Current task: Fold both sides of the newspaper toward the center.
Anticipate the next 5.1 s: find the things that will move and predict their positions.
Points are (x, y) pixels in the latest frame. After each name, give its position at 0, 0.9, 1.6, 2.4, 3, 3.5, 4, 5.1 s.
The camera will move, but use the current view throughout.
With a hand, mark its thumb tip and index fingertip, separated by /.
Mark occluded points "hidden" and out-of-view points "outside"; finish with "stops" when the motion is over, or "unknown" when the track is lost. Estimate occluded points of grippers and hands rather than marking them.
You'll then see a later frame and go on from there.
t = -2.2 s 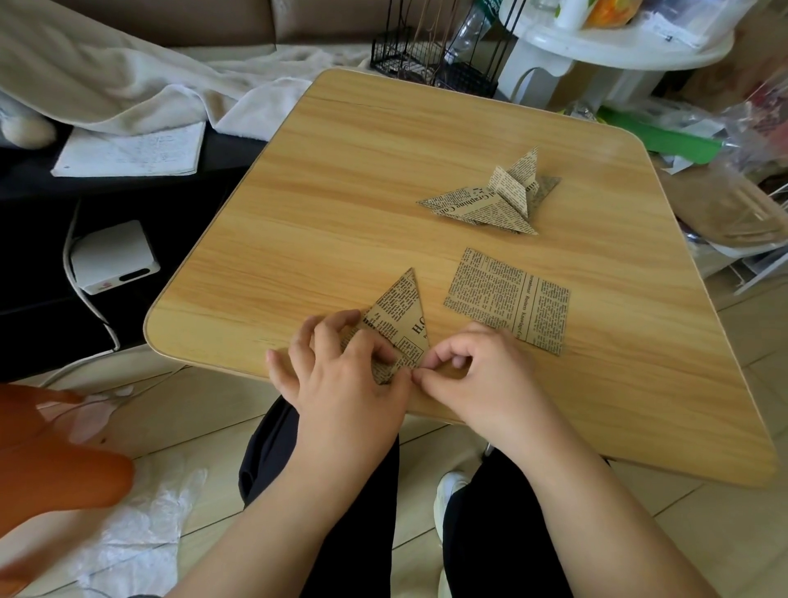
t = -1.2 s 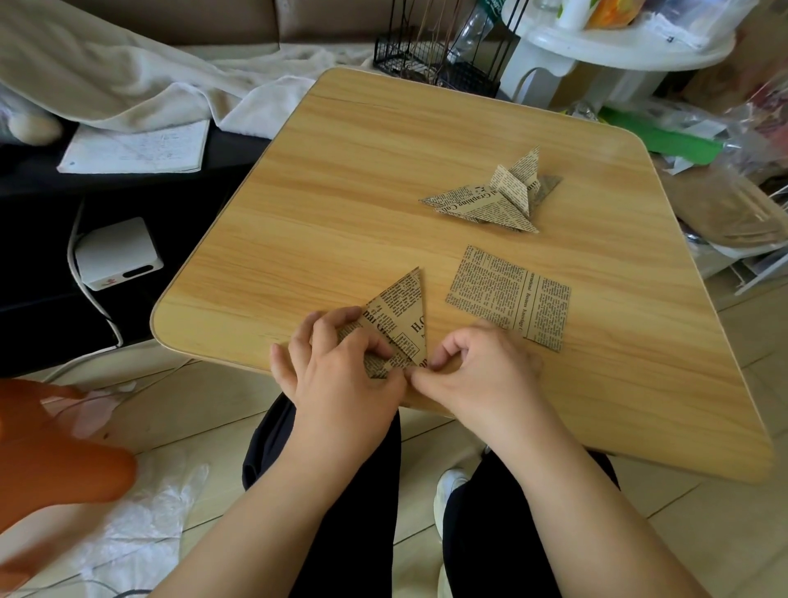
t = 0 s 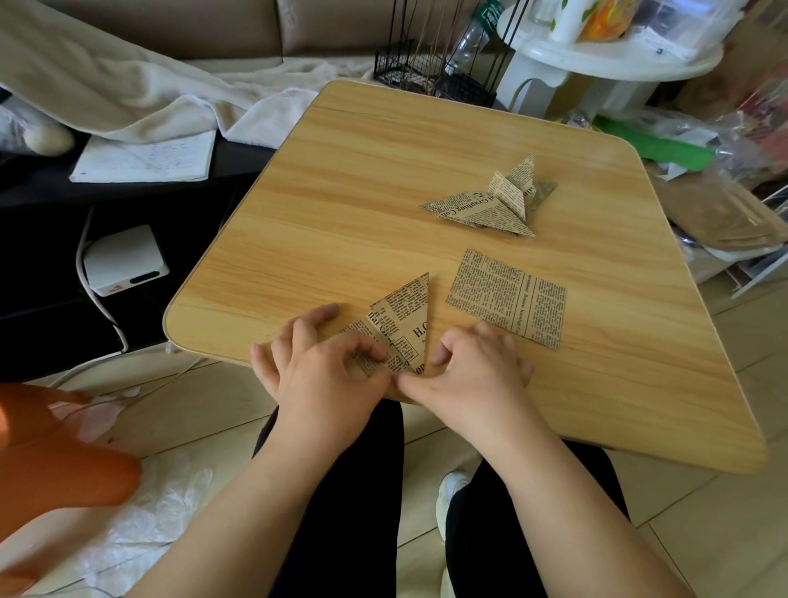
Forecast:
small folded newspaper triangle: (396, 328) (392, 329) (412, 362) (418, 364) (408, 347) (420, 356) (422, 367) (414, 362)
left hand: (392, 366)/(388, 361) (372, 368)/(382, 349) (412, 388)/(406, 365) (403, 374)/(414, 368) (407, 387)/(440, 375) (422, 384)/(442, 377) (419, 376)/(424, 364) (404, 384)/(408, 374)
right hand: (398, 371)/(434, 363) (395, 400)/(391, 373) (426, 372)/(447, 342) (453, 373)/(466, 382) (455, 361)/(480, 382) (472, 363)/(497, 382) (436, 378)/(447, 383) (472, 380)/(492, 387)

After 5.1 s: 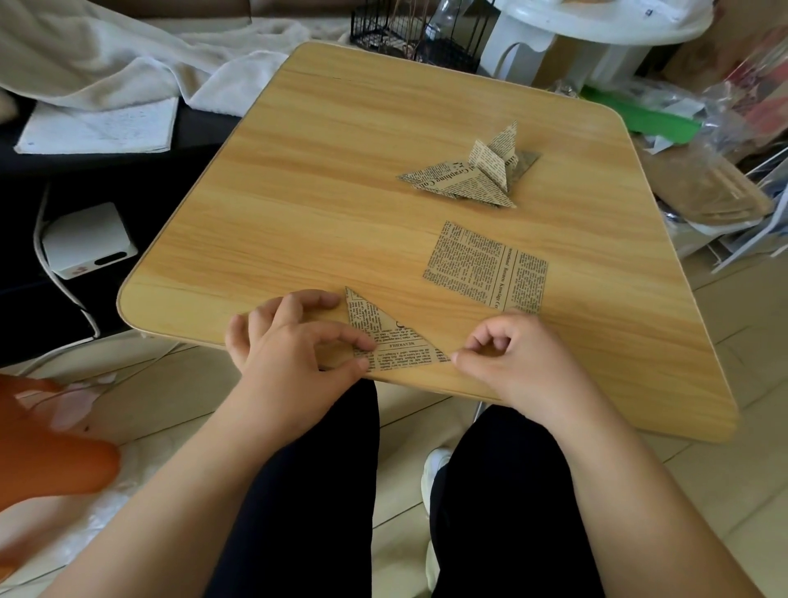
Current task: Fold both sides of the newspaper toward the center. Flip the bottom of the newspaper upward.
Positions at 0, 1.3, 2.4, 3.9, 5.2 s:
small folded newspaper triangle: (388, 339) (396, 333) (437, 307) (460, 153) (487, 165)
newspaper sheet with headline strip: (486, 269) (486, 269) (486, 269) (486, 269) (448, 307)
left hand: (377, 361)/(381, 351) (313, 327)/(335, 316) (364, 310)/(374, 293) (366, 288)/(377, 260) (426, 339)/(427, 346)
right hand: (449, 356)/(469, 362) (431, 343)/(429, 344) (460, 342)/(475, 334) (499, 179)/(518, 168) (490, 351)/(486, 346)

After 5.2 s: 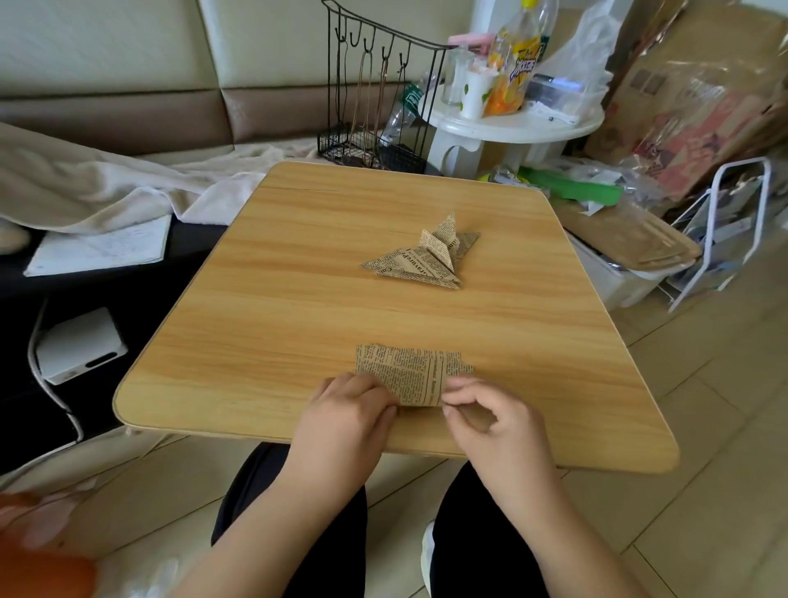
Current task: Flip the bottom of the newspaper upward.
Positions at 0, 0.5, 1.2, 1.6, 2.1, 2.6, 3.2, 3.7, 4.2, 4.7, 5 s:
newspaper sheet with headline strip: (410, 375) (419, 402) (406, 394) (410, 390) (397, 372) (401, 356) (394, 338) (386, 337) (409, 375) (393, 362) (399, 350)
left hand: (389, 406)/(392, 413) (350, 395)/(364, 386) (348, 413)/(349, 363) (325, 403)/(319, 343) (367, 442)/(365, 395) (376, 412)/(347, 394) (360, 382)/(331, 375) (387, 409)/(388, 389) (391, 432)/(394, 341) (400, 440)/(388, 387) (397, 392)/(357, 369)
right hand: (448, 410)/(441, 407) (477, 414)/(457, 377) (493, 428)/(500, 371) (502, 417)/(505, 393) (511, 417)/(493, 400) (504, 378)/(491, 386) (488, 366)/(478, 361) (480, 430)/(475, 379) (484, 429)/(476, 392) (485, 427)/(479, 416) (475, 372)/(483, 384)

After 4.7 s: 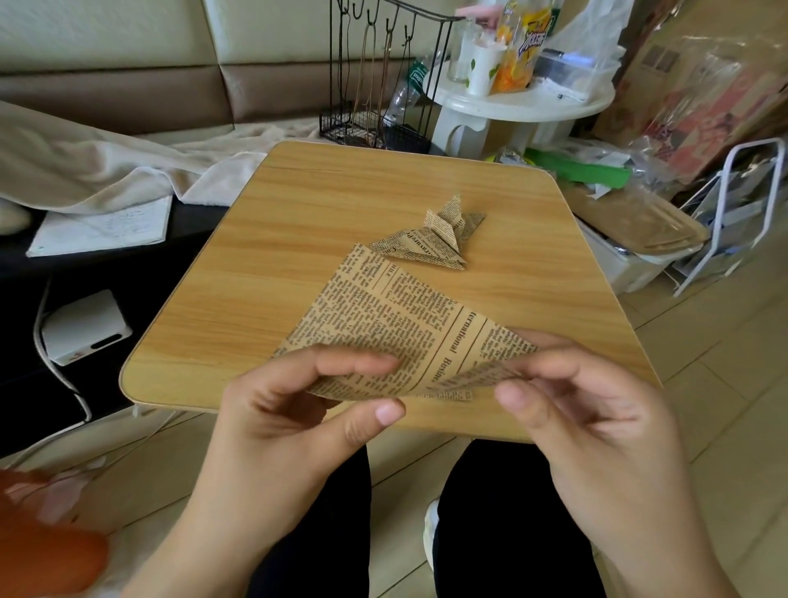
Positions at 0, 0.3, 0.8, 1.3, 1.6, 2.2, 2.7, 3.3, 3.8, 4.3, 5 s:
newspaper sheet with headline strip: (400, 335) (406, 325) (412, 339) (409, 407) (410, 390) (423, 395) (421, 397) (401, 387) (376, 373) (368, 374) (366, 383)
left hand: (410, 409)/(397, 358) (406, 365)/(364, 341) (411, 372)/(366, 314) (433, 405)/(421, 331) (427, 366)/(416, 324) (446, 382)/(423, 342) (411, 393)/(417, 351) (404, 364)/(409, 316) (379, 350)/(375, 314) (364, 345)/(368, 315) (363, 354)/(371, 326)
right hand: (495, 397)/(489, 387) (485, 344)/(492, 357) (479, 319)/(505, 299) (445, 371)/(468, 316) (482, 344)/(466, 346) (481, 333)/(471, 327) (494, 315)/(490, 311) (446, 317)/(450, 327) (411, 350)/(442, 353) (427, 334)/(436, 356) (470, 303)/(474, 338)

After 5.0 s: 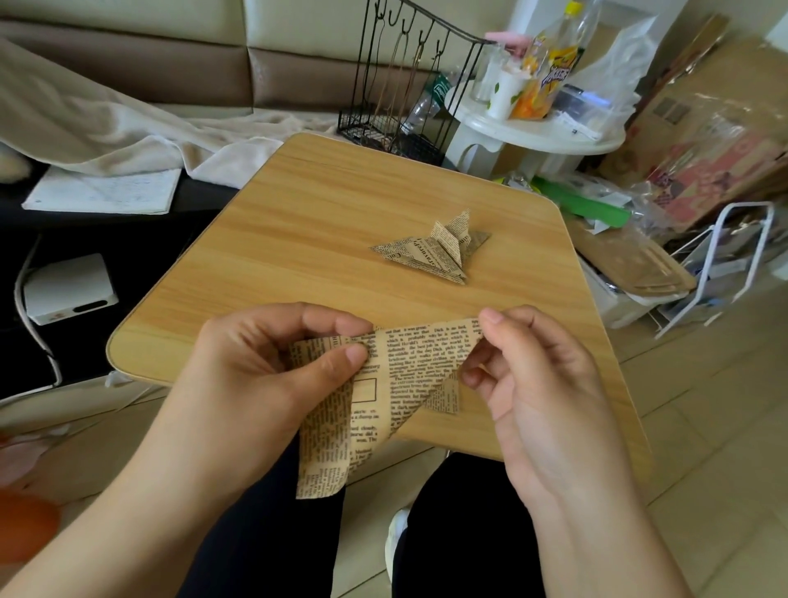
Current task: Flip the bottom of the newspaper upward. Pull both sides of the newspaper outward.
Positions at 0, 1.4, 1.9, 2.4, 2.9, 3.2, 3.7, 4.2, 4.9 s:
newspaper sheet with headline strip: (369, 383) (301, 363) (353, 357) (366, 359) (346, 373) (351, 369) (362, 365) (358, 364) (347, 343)
flat newspaper sheet with small printed box: (445, 396) (417, 331) (421, 312) stops
left hand: (371, 354)/(384, 328) (300, 337)/(305, 324) (351, 329)/(358, 313) (365, 331)/(371, 315) (361, 345)/(368, 335) (363, 339)/(374, 318) (361, 339)/(379, 304) (367, 343)/(370, 338) (351, 383)/(366, 374)
right hand: (479, 319)/(480, 353) (400, 368)/(405, 345) (385, 327)/(401, 362) (421, 330)/(417, 367) (396, 352)/(394, 355) (382, 352)/(387, 366) (377, 354)/(384, 362) (385, 360)/(374, 358) (377, 393)/(363, 370)

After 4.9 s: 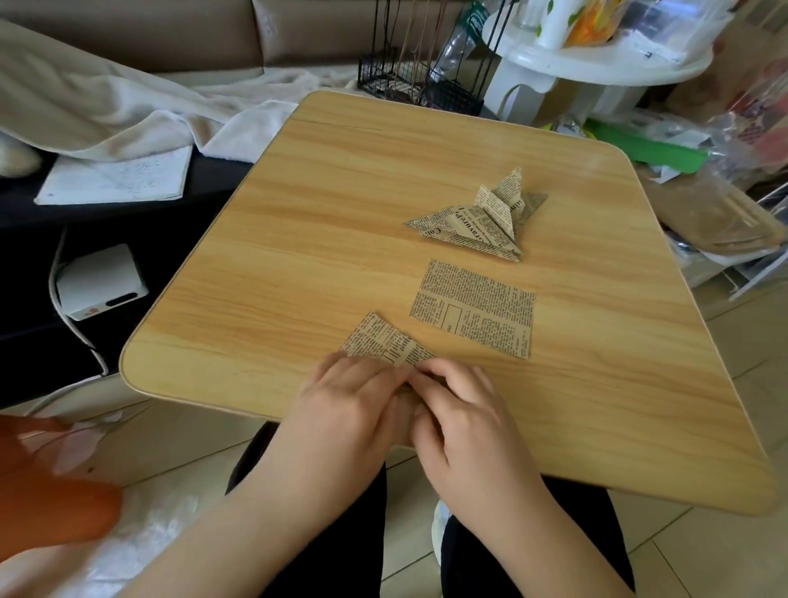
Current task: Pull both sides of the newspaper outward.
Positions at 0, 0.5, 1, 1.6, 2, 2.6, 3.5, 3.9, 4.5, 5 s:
newspaper sheet with headline strip: (385, 345) (395, 356) (401, 354) (400, 351) (387, 362) (392, 360) (392, 362) (391, 359) (414, 330) (414, 328)
left hand: (393, 397)/(410, 380) (403, 398)/(405, 399) (406, 385)/(400, 379) (411, 377)/(406, 380) (358, 381)/(357, 383) (379, 379)/(376, 377) (370, 376)/(357, 335) (371, 379)/(345, 300) (391, 386)/(403, 384) (384, 389)/(385, 344)
right hand: (424, 406)/(406, 374) (447, 413)/(425, 390) (427, 383)/(442, 390) (410, 381)/(436, 393) (409, 381)/(441, 398) (409, 387)/(447, 395) (452, 380)/(472, 371) (431, 381)/(447, 380) (487, 373)/(502, 339) (538, 372)/(512, 352)

